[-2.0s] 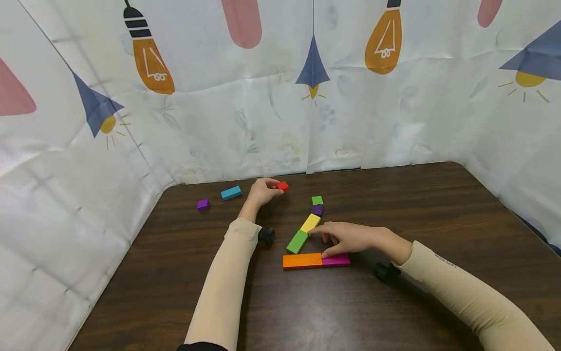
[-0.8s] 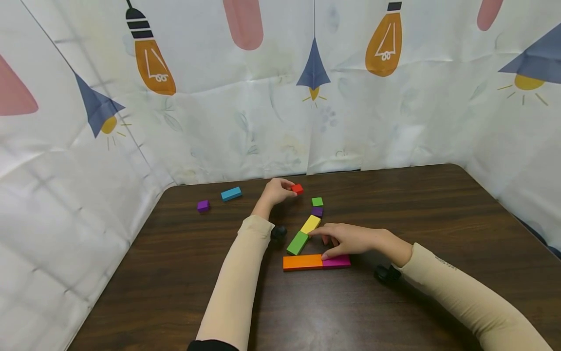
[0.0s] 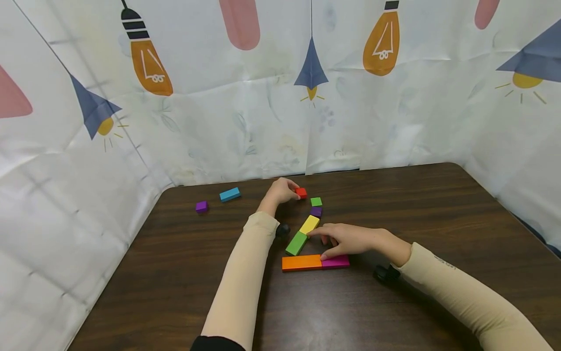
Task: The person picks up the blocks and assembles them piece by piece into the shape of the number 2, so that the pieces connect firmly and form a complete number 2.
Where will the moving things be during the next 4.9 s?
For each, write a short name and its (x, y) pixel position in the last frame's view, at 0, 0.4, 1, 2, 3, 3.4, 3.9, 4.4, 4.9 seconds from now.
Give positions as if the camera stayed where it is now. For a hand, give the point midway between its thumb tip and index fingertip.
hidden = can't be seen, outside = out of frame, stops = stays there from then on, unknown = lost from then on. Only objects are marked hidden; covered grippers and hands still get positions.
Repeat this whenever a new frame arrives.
left hand: (291, 194) (292, 196) (294, 195) (295, 196) (291, 190) (285, 185) (276, 185) (254, 184) (230, 188)

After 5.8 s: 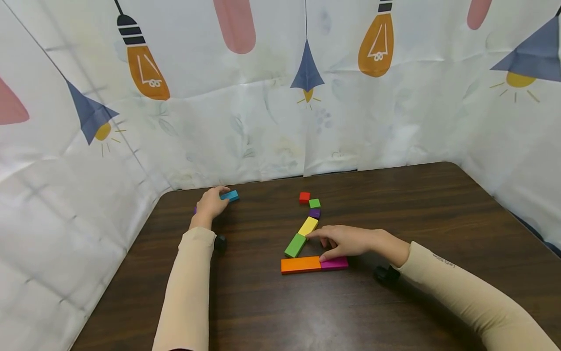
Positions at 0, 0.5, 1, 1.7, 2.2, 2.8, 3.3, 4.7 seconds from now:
light blue rectangular block: (229, 197) (230, 197) (229, 195) (241, 194) (252, 195) (264, 196) (272, 196) (285, 199)
left hand: (217, 194) (217, 196) (217, 194) (230, 193) (242, 195) (254, 196) (263, 196) (277, 198)

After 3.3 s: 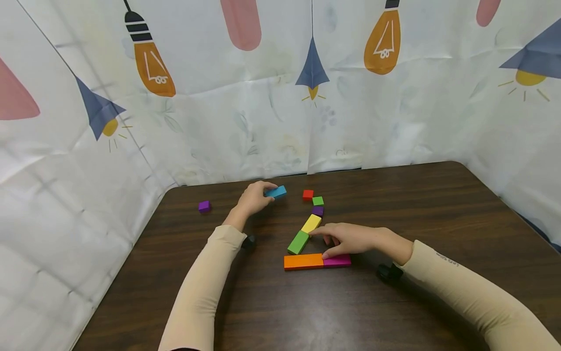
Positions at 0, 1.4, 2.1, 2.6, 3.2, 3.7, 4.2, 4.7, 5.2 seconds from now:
light blue rectangular block: (276, 193) (289, 196) stops
left hand: (267, 193) (281, 196) (283, 197) (283, 198) (283, 198) (280, 197) (267, 188) (246, 183) (220, 188)

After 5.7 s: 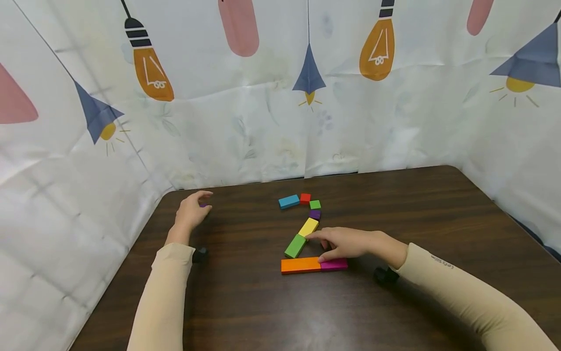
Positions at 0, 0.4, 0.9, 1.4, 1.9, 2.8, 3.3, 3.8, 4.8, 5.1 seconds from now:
small bright purple cube block: (201, 209) (201, 209) (202, 209) (202, 210) (207, 205) (223, 198) (237, 197) (249, 199) (266, 202) (268, 202)
left hand: (200, 200) (191, 207) (190, 209) (190, 209) (195, 204) (214, 197) (229, 197) (242, 199) (260, 202) (262, 203)

